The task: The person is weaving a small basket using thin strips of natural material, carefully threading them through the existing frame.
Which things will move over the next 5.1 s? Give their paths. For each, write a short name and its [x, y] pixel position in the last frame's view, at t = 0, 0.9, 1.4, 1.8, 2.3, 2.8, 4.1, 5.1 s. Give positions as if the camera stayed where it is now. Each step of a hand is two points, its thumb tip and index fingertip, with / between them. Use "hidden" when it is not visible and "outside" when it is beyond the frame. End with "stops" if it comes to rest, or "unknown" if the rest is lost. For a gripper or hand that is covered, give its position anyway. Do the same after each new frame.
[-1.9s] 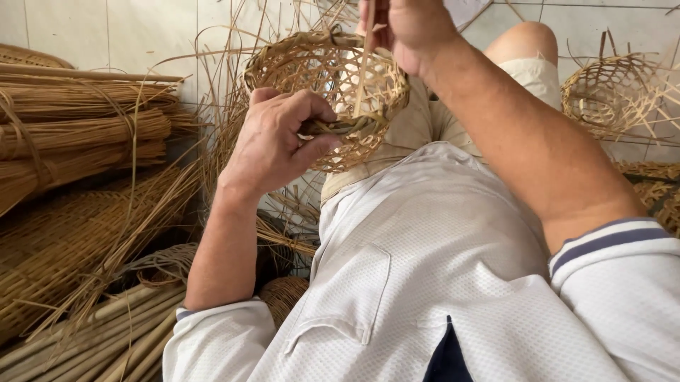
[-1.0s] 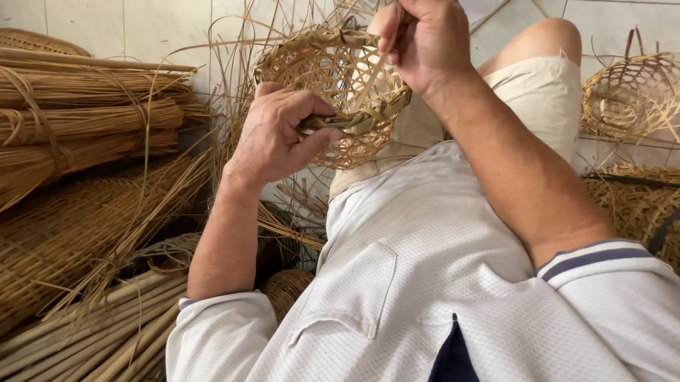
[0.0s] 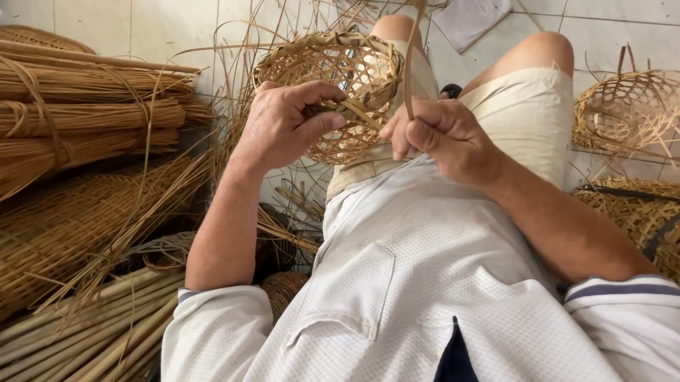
small open-weave basket with wrapped rim: [331, 91] [314, 96] [309, 96] [310, 87] [323, 85] [321, 79] [317, 82] [329, 52]
long thin bamboo strip: [409, 104] [350, 74] [352, 88] [411, 65] [419, 50] [398, 52] [423, 186] [447, 157]
left hand: [346, 121]/[341, 102] [337, 137]/[321, 68] [323, 124]/[319, 106] [323, 113]/[332, 75] [364, 95]/[360, 78] [364, 110]/[364, 84] [344, 128]/[334, 102] [374, 130]/[367, 102]
right hand: [407, 122]/[400, 155] [361, 113]/[359, 134] [358, 118]/[357, 136] [401, 91]/[396, 112] [376, 91]/[387, 66] [371, 106]/[383, 82] [377, 150]/[384, 161] [526, 184]/[513, 170]

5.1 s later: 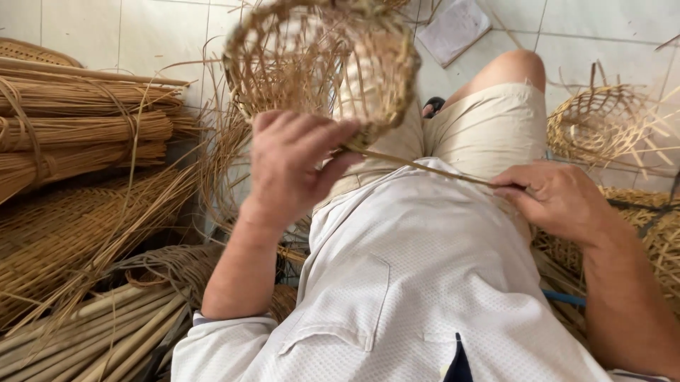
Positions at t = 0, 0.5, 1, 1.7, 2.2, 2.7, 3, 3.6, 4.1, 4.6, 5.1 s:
small open-weave basket with wrapped rim: [321, 74] [382, 102] [401, 121] [445, 160] [469, 165] [477, 189] [477, 196] [458, 157] [408, 132] [413, 135] [397, 139]
long thin bamboo strip: [436, 171] [474, 178] [462, 228] [523, 233] [516, 250] [554, 237] [548, 241] [535, 250] [453, 250] [280, 80] [152, 49]
left hand: [365, 148]/[357, 121] [408, 190]/[415, 168] [412, 204]/[417, 177] [402, 234]/[419, 210] [425, 236]/[430, 225] [422, 250]/[417, 228] [425, 243]/[415, 230] [421, 237]/[438, 223] [409, 220]/[412, 190] [338, 131]/[352, 121] [322, 139]/[334, 124]
right hand: [510, 197]/[497, 184] [512, 183]/[507, 172] [545, 137]/[520, 105] [502, 114]/[450, 92] [541, 96]/[509, 83] [442, 100]/[406, 124] [450, 113]/[408, 133] [552, 23]/[502, 0] [444, 180]/[476, 168] [405, 27]/[439, 65] [374, 54]/[394, 92]

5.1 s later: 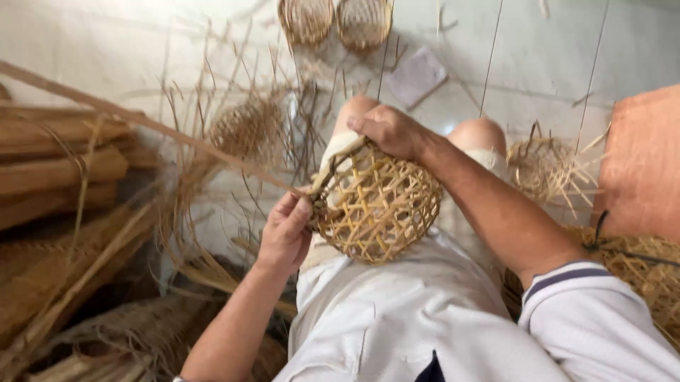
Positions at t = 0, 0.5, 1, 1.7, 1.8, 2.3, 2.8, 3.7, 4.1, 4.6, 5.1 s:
small open-weave basket with wrapped rim: [374, 199] [383, 198] [394, 191] [373, 188] [372, 183] [369, 159] [367, 161] [355, 154] [346, 144] [342, 144] [346, 140]
long thin bamboo strip: [149, 123] [335, 173] [529, 224] [458, 90] [445, 109] [491, 157] [492, 164] [480, 283] [402, 209] [387, 202] [386, 191]
left hand: [306, 200]/[317, 186] [356, 181]/[363, 175] [400, 201]/[395, 198] [384, 214]/[380, 192] [383, 207]/[379, 186] [385, 221]/[392, 184] [374, 213]/[382, 188] [370, 221]/[377, 197] [371, 219]/[371, 191] [369, 226]/[367, 199] [346, 221]/[329, 188]
right hand: [352, 129]/[369, 158] [423, 165]/[419, 136] [421, 204]/[405, 190] [419, 192]/[403, 201] [418, 185]/[402, 195] [458, 190]/[435, 198] [445, 202]/[420, 208] [412, 231]/[401, 222] [400, 212]/[404, 206] [387, 200]/[398, 197] [391, 189]/[399, 189]

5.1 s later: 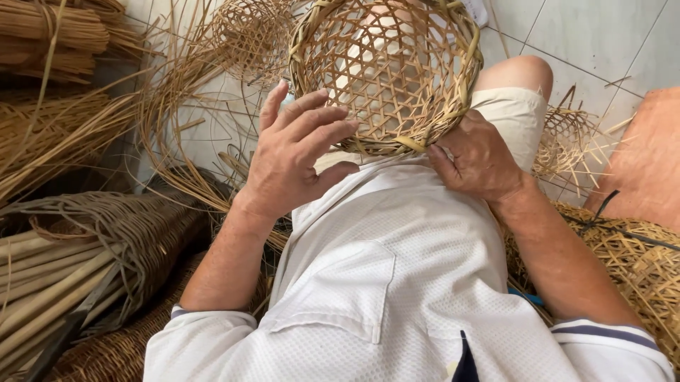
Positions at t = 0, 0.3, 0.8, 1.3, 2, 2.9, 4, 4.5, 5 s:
small open-weave basket with wrapped rim: [385, 72] [381, 72] [366, 64] [380, 73] [364, 69] [369, 57] [384, 94] [356, 70] [348, 66]
long thin bamboo strip: [414, 145] [413, 141] [401, 137] [396, 144] [374, 113] [372, 75] [416, 164] [395, 139] [354, 100]
left hand: [368, 170]/[358, 126] [393, 163]/[391, 136] [399, 153]/[395, 117] [401, 160]/[398, 123] [381, 146]/[376, 105] [362, 104]/[365, 47] [323, 85]/[292, 27] [395, 152]/[393, 110] [319, 70]/[338, 56]
right hand: [423, 144]/[429, 146] [428, 145]/[427, 139] [404, 137]/[422, 138] [395, 152]/[399, 155] [390, 114]/[400, 146] [390, 86]/[402, 119] [441, 167]/[431, 163] [409, 142]/[433, 160] [377, 128]/[368, 141]

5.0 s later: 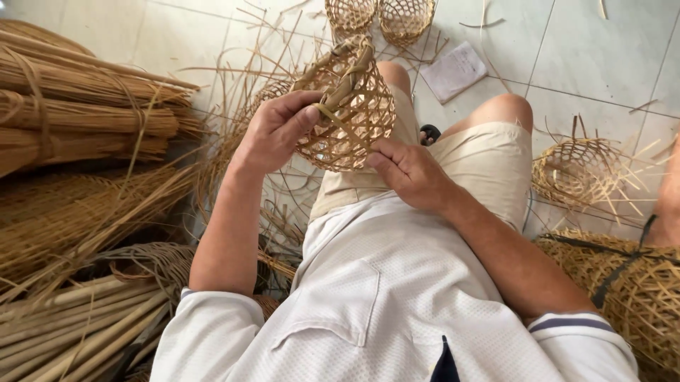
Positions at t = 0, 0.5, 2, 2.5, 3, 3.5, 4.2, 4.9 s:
small open-weave basket with wrapped rim: [342, 106] [348, 104] [368, 118] [369, 114] [384, 118] stops
long thin bamboo strip: [351, 134] [353, 135] [385, 141] [418, 133] [464, 146] [455, 148] [462, 165] [457, 136]
left hand: [317, 112]/[333, 99] [318, 92]/[329, 96] [358, 105]/[368, 95] [356, 89]/[361, 77] [385, 115]/[381, 93] [380, 117]/[376, 95] [373, 108]/[373, 89] [366, 100]/[366, 84]
right hand: [372, 155]/[367, 168] [377, 174]/[388, 183] [400, 171]/[401, 187] [462, 185]/[454, 184] [554, 163]/[555, 153] [538, 195]/[534, 184] [548, 200]/[536, 189] [521, 149]/[532, 145]

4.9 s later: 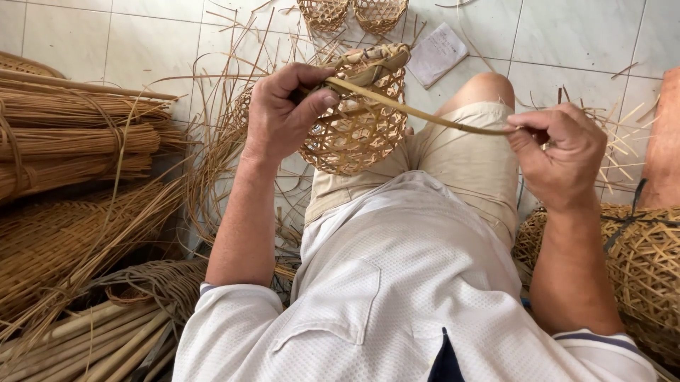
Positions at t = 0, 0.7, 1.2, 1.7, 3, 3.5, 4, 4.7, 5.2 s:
small open-weave basket with wrapped rim: [354, 110] [370, 112] [365, 113] [361, 111] [347, 116] [352, 114] [343, 109] [342, 117] [343, 119]
long thin bamboo strip: [436, 120] [496, 182] [487, 186] [518, 182] [436, 225] [402, 266] [418, 149] [467, 56] [464, 40]
left hand: [335, 96]/[334, 79] [369, 111]/[361, 87] [384, 128]/[373, 102] [355, 110]/[352, 93] [327, 131]/[327, 111] [320, 164]/[319, 134] [305, 105]/[309, 90] [335, 93]/[333, 82] [339, 92]/[338, 79]
right hand: [501, 125]/[512, 120] [449, 151]/[431, 142] [392, 134]/[397, 146] [499, 209]/[491, 213] [540, 238]/[447, 261] outside/[493, 380] [510, 211]/[497, 202] [466, 130]/[461, 122] [408, 93]/[409, 81]

